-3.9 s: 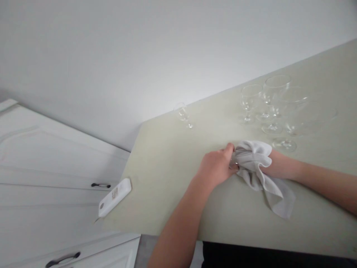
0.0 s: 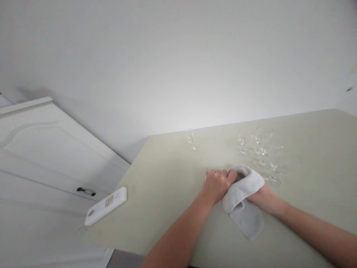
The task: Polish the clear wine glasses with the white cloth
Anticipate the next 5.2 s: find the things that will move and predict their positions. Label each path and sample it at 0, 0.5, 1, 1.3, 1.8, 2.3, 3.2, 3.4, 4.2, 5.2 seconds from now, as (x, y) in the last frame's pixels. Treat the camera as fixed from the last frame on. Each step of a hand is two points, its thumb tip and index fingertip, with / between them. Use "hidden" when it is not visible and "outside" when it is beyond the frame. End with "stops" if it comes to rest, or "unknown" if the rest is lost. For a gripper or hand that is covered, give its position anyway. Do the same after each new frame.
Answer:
left hand: (230, 178)/(230, 175) (228, 178)/(228, 173) (229, 177)/(225, 173) (228, 177)/(225, 173) (228, 182)/(226, 174) (228, 182)/(226, 175) (229, 182)/(227, 175) (230, 183)/(228, 175) (229, 184)/(227, 176) (229, 186)/(228, 176)

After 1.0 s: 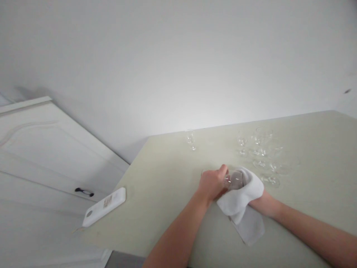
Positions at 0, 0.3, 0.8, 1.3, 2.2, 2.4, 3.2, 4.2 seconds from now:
left hand: (229, 178)/(225, 174) (228, 178)/(225, 174) (228, 182)/(225, 175) (228, 183)/(226, 175) (229, 183)/(227, 176) (230, 184)/(227, 176) (229, 185)/(227, 176) (228, 187)/(228, 176)

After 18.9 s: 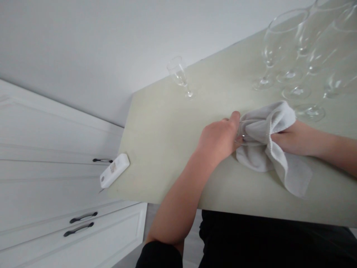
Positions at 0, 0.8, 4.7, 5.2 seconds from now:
clear wine glass: (243, 132) (244, 133) (248, 112) (245, 113)
left hand: (240, 137)/(238, 123) (239, 136)/(238, 123) (246, 114)/(233, 103) (196, 88)/(179, 91)

